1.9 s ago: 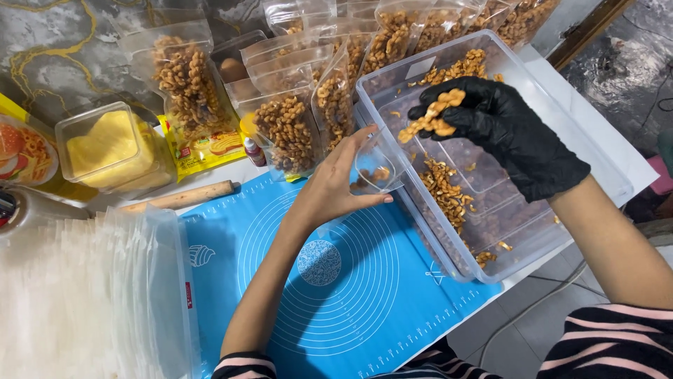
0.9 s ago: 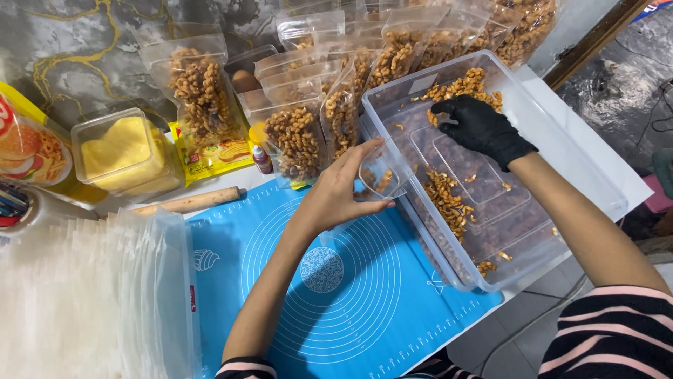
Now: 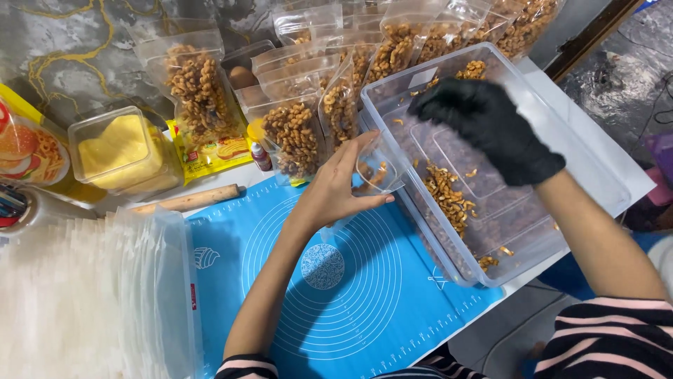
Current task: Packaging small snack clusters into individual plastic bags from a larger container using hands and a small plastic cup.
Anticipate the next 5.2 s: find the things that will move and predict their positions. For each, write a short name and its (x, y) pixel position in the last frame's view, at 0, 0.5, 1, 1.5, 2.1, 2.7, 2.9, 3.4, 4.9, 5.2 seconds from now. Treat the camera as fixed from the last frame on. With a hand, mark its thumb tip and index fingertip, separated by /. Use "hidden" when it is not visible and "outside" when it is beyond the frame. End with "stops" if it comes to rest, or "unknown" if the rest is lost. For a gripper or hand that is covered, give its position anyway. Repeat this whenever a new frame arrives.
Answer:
golden snack cluster: hidden (431, 91) (426, 94) (419, 120) (384, 167) hidden hidden hidden hidden hidden
right hand: (422, 112)/(414, 107) (439, 108)/(437, 85) (434, 95)/(430, 88) (414, 119)/(408, 98) (443, 112)/(427, 99) (502, 92)/(489, 82) (485, 96)/(476, 77) (472, 87)/(472, 77) (411, 194)/(396, 189) (416, 200)/(406, 198)

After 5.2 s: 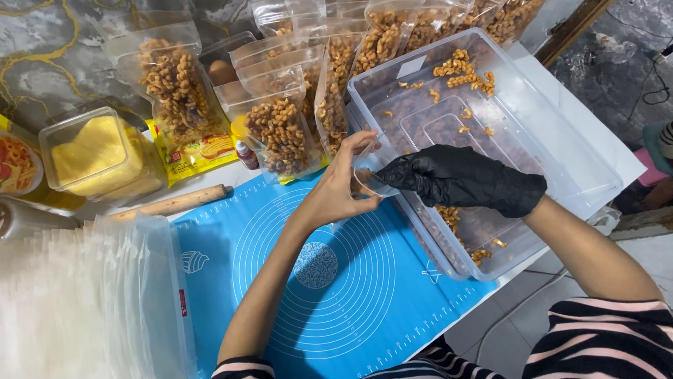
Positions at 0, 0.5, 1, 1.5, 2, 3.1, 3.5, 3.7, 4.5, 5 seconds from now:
golden snack cluster: (476, 82) (468, 86) (463, 88) (460, 89) (462, 116) (462, 76) (383, 147) (372, 159) (374, 164) hidden
right hand: (408, 196)/(398, 193) (482, 103)/(436, 101) (458, 95)/(469, 61) (464, 95)/(464, 79) (472, 112)/(470, 102) (462, 95)/(453, 66) (388, 165)/(377, 131) (392, 167)/(382, 138) (384, 165)/(379, 155) (380, 180)/(375, 177)

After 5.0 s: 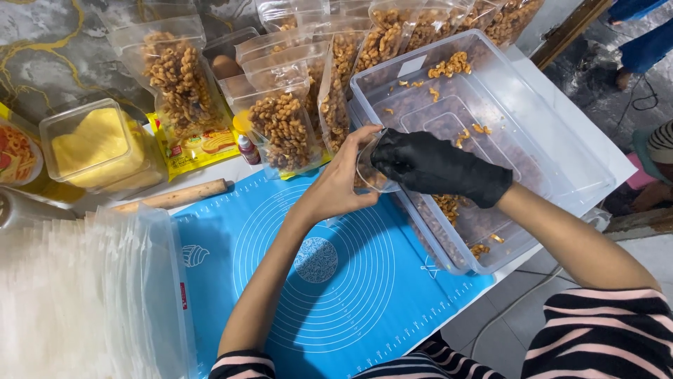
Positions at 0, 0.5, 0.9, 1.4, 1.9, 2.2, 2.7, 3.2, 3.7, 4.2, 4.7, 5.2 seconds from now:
golden snack cluster: (450, 66) (450, 66) (442, 71) (434, 73) (433, 87) (425, 118) (432, 125) (425, 125) (403, 121) (368, 147) hidden hidden
left hand: (376, 195)/(380, 126) (372, 189)/(376, 127) (375, 188)/(379, 127) (377, 187)/(381, 129) (375, 191)/(380, 128) (376, 192)/(382, 129) (376, 193)/(382, 127) (375, 190)/(381, 131) (375, 189)/(376, 122) (372, 185)/(365, 122) (374, 186)/(368, 119) (391, 195)/(360, 107)
right hand: (383, 173)/(378, 170) (460, 92)/(459, 64) (435, 81)/(439, 66) (423, 81)/(425, 69) (422, 99)/(428, 87) (415, 131)/(418, 116) (439, 139)/(428, 115) (443, 124)/(436, 111) (401, 139)/(392, 111) (383, 147)/(371, 119) (386, 161)/(369, 147) (379, 174)/(368, 162)

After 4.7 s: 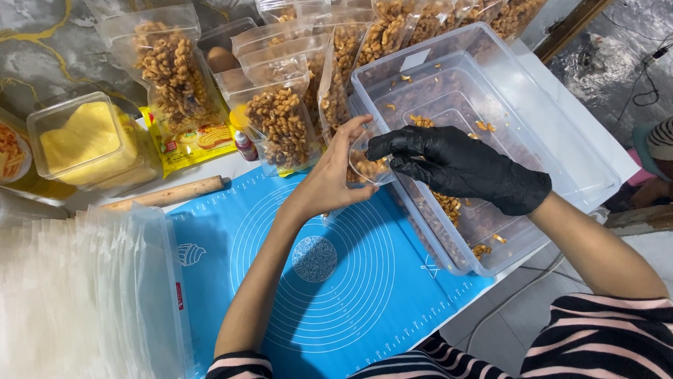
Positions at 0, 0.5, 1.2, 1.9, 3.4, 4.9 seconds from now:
clear zip bag of snacks: (366, 167) (358, 172) (359, 198) (357, 200) (355, 200) (354, 190)
left hand: (375, 188)/(370, 119) (393, 198)/(362, 107) (382, 210)/(386, 157) (383, 214)/(370, 143) (380, 170)/(386, 187) (353, 147)/(380, 142)
right hand: (389, 164)/(371, 149) (381, 175)/(369, 164) (398, 193)/(389, 171) (405, 195)/(395, 183) (413, 195)/(397, 173) (401, 174)/(397, 149)

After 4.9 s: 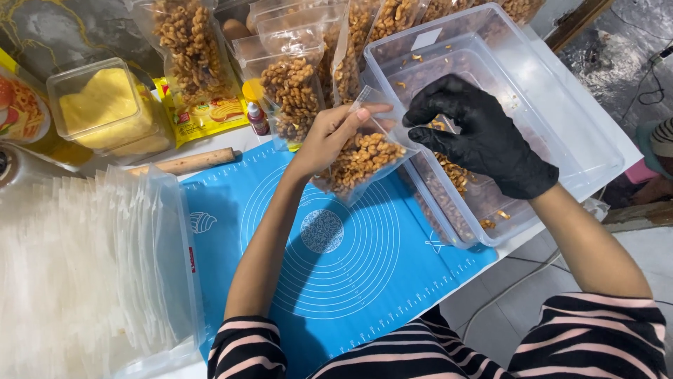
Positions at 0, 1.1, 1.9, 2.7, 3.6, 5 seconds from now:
clear zip bag of snacks: (364, 154) (366, 157) (359, 167) (366, 168) (368, 156) (371, 168)
left hand: (366, 110)/(391, 107) (378, 126)/(380, 122) (380, 126)/(388, 129) (383, 121)/(386, 139) (369, 109)/(384, 118) (383, 139)/(388, 130)
right hand: (410, 139)/(407, 115) (420, 132)/(399, 115) (376, 167)/(367, 142) (383, 167)/(372, 135) (447, 106)/(449, 92) (410, 160)/(413, 150)

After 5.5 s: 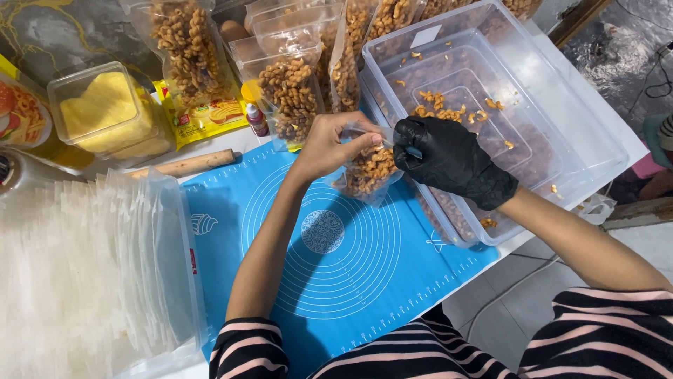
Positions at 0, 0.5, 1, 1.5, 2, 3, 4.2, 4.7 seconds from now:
clear zip bag of snacks: (369, 166) (371, 167) (373, 167) (316, 175) (204, 156) (164, 25) (185, 19) (178, 22)
left hand: (381, 135)/(387, 131) (379, 138)/(387, 132) (381, 133)/(382, 132) (308, 151)/(309, 144) (212, 217)/(166, 198) (213, 219)/(180, 195) (215, 220)/(183, 195) (212, 222)/(186, 195)
right hand: (398, 162)/(401, 148) (393, 160)/(395, 141) (410, 165)/(415, 154) (363, 158)/(356, 144) (218, 108)/(223, 109) (185, 38)/(157, 17) (206, 54)/(195, 37) (191, 49)/(197, 10)

